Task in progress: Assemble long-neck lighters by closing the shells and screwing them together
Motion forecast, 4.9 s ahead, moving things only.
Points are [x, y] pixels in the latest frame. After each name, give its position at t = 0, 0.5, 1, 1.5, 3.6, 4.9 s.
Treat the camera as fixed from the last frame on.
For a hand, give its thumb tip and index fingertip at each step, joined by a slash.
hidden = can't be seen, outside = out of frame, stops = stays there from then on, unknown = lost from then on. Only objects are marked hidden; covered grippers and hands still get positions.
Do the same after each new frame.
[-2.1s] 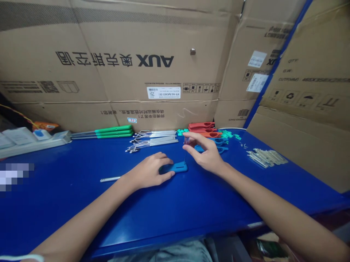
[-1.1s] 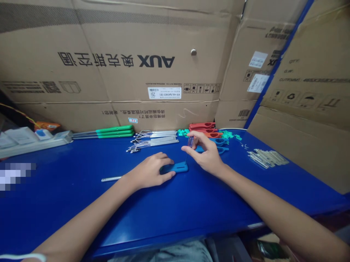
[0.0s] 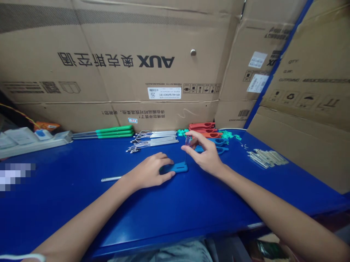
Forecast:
blue long-neck lighter: [168, 168] [168, 168] [169, 169] [142, 141] [115, 137] [107, 141]
small screwdriver: [187, 145] [186, 145] [186, 146] [197, 136] [217, 124] [195, 145]
blue lighter shell half: hidden hidden hidden hidden [207, 142] [173, 192]
blue lighter shell half: hidden hidden hidden hidden [207, 139] [173, 188]
left hand: [175, 173]/[175, 166] [175, 172]/[175, 165] [175, 172]/[175, 166] [143, 144]/[147, 140] [130, 134]/[128, 135] [175, 176]/[170, 176]
right hand: [183, 147]/[184, 135] [187, 146]/[181, 134] [187, 147]/[180, 133] [197, 137]/[196, 123] [212, 127]/[210, 122] [192, 141]/[196, 136]

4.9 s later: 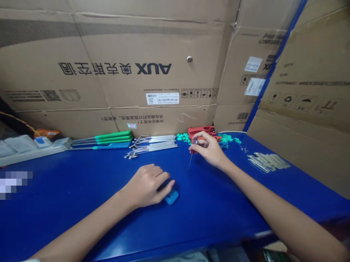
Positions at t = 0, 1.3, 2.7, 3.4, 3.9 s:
small screwdriver: [193, 151] [190, 150] [189, 162] stops
blue lighter shell half: [171, 199] [158, 165] [164, 174] [161, 175] [161, 175]
blue lighter shell half: [172, 195] [158, 162] [163, 171] [157, 159] [150, 154]
left hand: [174, 182]/[168, 183] [162, 168]/[159, 164] [168, 177]/[167, 171] [160, 163]/[160, 158] [153, 153]/[157, 155]
right hand: [191, 146]/[194, 140] [192, 148]/[193, 148] [189, 160]/[188, 162] [190, 160]/[190, 163] [191, 159]/[191, 161]

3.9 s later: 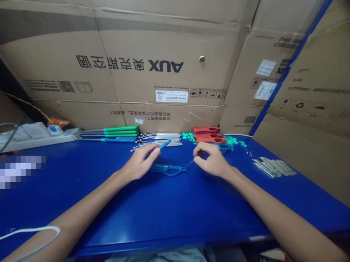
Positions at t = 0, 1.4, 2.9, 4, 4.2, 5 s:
small screwdriver: [196, 158] [193, 159] [191, 167] stops
blue lighter shell half: [165, 170] [174, 171] [174, 182] stops
blue lighter shell half: [157, 148] [159, 163] stops
left hand: [160, 149]/[163, 151] [171, 174]/[175, 167] [169, 188]/[174, 177] [169, 189]/[175, 180] stops
right hand: [197, 157]/[197, 159] [194, 159]/[192, 159] [192, 165]/[190, 165] [191, 165]/[192, 166] stops

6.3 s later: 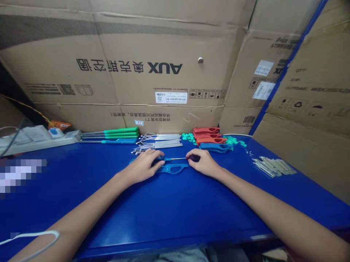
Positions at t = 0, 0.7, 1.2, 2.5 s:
small screwdriver: [187, 158] [188, 159] [188, 159] [190, 166]
blue lighter shell half: [168, 168] [167, 169] [168, 169] [170, 160]
blue lighter shell half: [156, 159] [145, 162] [138, 166] [144, 171]
left hand: [164, 162]/[164, 158] [157, 155]/[159, 156] [171, 177]/[168, 168] [149, 161]/[152, 156]
right hand: [190, 161]/[185, 159] [191, 162]/[184, 159] [190, 162]/[186, 161] [195, 166]/[194, 171]

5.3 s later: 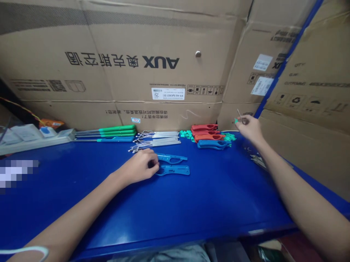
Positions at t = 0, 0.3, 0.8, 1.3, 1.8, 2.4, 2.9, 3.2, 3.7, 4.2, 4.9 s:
small screwdriver: [242, 119] [185, 152] [187, 160] [187, 162] [186, 166] [185, 168] [185, 169] [185, 168] [183, 169] [183, 171] [182, 172]
small green plastic trigger: [236, 121] [180, 150] [172, 159] [173, 166] [173, 164] [173, 166] [172, 168] [172, 166] [171, 168] [171, 169] [169, 171]
left hand: [158, 164]/[157, 168] [165, 172]/[161, 169] [168, 167]/[166, 164] [171, 168]/[170, 167] [169, 166]/[168, 166] [169, 168]/[167, 168] [170, 170]/[167, 170] [168, 167]/[168, 168] [170, 170]/[167, 171] [170, 171]/[167, 172] [161, 169]/[163, 173]
right hand: [233, 122]/[230, 117] [184, 155]/[178, 149] [175, 164]/[180, 165] [175, 163]/[179, 168] [181, 166]/[175, 168] [180, 165]/[173, 167] [180, 166]/[173, 169] [179, 167]/[173, 169] [179, 167]/[173, 171] [178, 169]/[173, 172] [178, 171]/[172, 173]

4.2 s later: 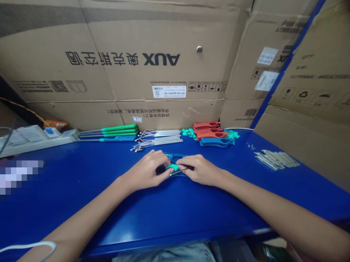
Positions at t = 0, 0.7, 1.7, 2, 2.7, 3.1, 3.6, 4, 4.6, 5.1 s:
blue lighter shell half: [174, 173] [170, 173] [167, 176] [167, 176] [167, 177] [167, 177] [168, 178] [168, 177] stops
small green plastic trigger: [173, 167] [171, 169] [173, 173] stops
left hand: [172, 169]/[169, 170] [163, 168]/[166, 171] [166, 187]/[160, 176] [165, 187]/[159, 177] [168, 185]/[162, 176] [170, 184]/[164, 177] [171, 184]/[165, 177] [170, 184]/[165, 176] [168, 177]/[167, 174] [170, 176]/[168, 174]
right hand: [180, 167]/[176, 170] [181, 169]/[175, 171] [184, 173]/[179, 175] [184, 173]/[179, 176] [182, 173]/[176, 174] [181, 174]/[175, 175] [179, 174]/[175, 175] [180, 173]/[175, 173] [182, 171]/[175, 172] [182, 176]/[179, 173]

